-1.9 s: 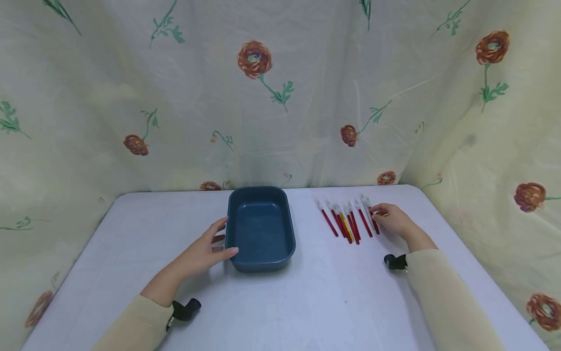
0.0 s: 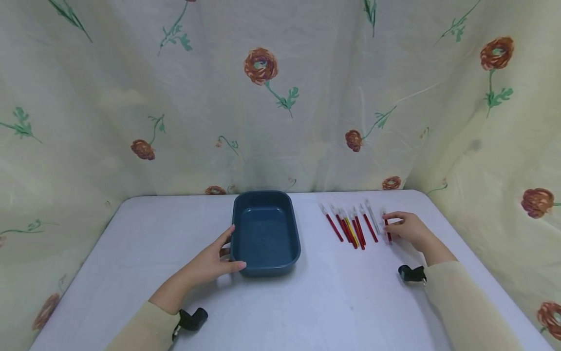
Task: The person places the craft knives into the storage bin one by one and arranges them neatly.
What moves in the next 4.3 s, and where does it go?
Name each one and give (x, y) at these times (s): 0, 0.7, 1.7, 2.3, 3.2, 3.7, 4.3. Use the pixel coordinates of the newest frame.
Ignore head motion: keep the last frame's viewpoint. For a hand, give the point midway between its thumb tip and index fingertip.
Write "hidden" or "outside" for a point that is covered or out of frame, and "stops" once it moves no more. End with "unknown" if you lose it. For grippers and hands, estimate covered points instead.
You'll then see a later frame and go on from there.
red craft knife: (387, 224) (383, 220) (358, 209) (330, 209) (282, 215) (265, 222) (253, 229)
right hand: (381, 221) (378, 214) (357, 208) (330, 207) (287, 213) (270, 219) (258, 225)

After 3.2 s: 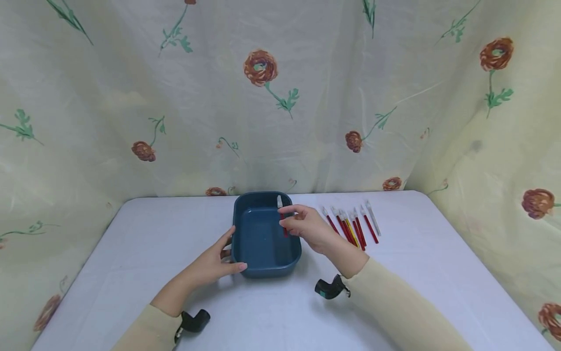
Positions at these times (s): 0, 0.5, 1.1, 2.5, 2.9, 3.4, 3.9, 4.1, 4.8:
red craft knife: (282, 215) (266, 223) (253, 230) (246, 235) (245, 240) stops
right hand: (287, 214) (270, 220) (258, 226) (252, 229) (253, 229) (256, 225) (264, 219) (270, 215) (305, 203)

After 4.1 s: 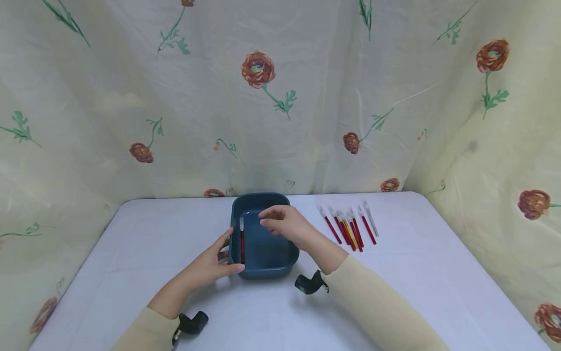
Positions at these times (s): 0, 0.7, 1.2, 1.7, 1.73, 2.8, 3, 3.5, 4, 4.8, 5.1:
right hand: (268, 216) (303, 205) (334, 200) (366, 203) (367, 204) (370, 216) (369, 217) (370, 219) (375, 221) (377, 218) (375, 215)

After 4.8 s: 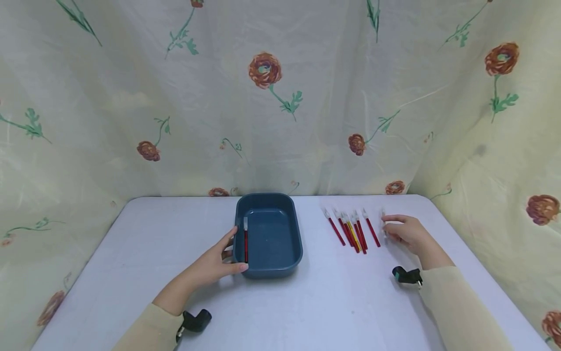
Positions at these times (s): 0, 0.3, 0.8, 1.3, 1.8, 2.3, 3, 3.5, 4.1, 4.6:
silver craft knife: (384, 224) (383, 221) (375, 217) (359, 217) (333, 214) (304, 223) (276, 227) (263, 231) (254, 233) (253, 234)
right hand: (381, 220) (379, 217) (373, 214) (357, 214) (335, 214) (308, 222) (282, 225) (269, 229) (261, 231) (260, 232)

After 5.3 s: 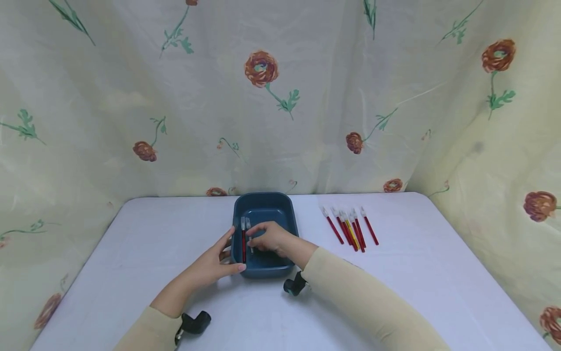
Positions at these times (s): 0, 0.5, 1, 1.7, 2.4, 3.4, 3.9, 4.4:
right hand: (256, 235) (257, 232) (260, 230) (272, 224) (300, 218) (348, 217) (363, 221) (369, 221)

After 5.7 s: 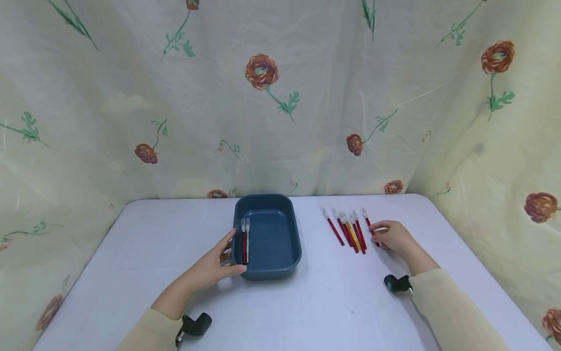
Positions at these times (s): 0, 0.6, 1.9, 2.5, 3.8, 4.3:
red craft knife: (371, 227) (372, 228) (368, 224) (354, 219) (288, 222) (275, 225)
right hand: (370, 230) (371, 230) (366, 223) (353, 218) (295, 223) (281, 224)

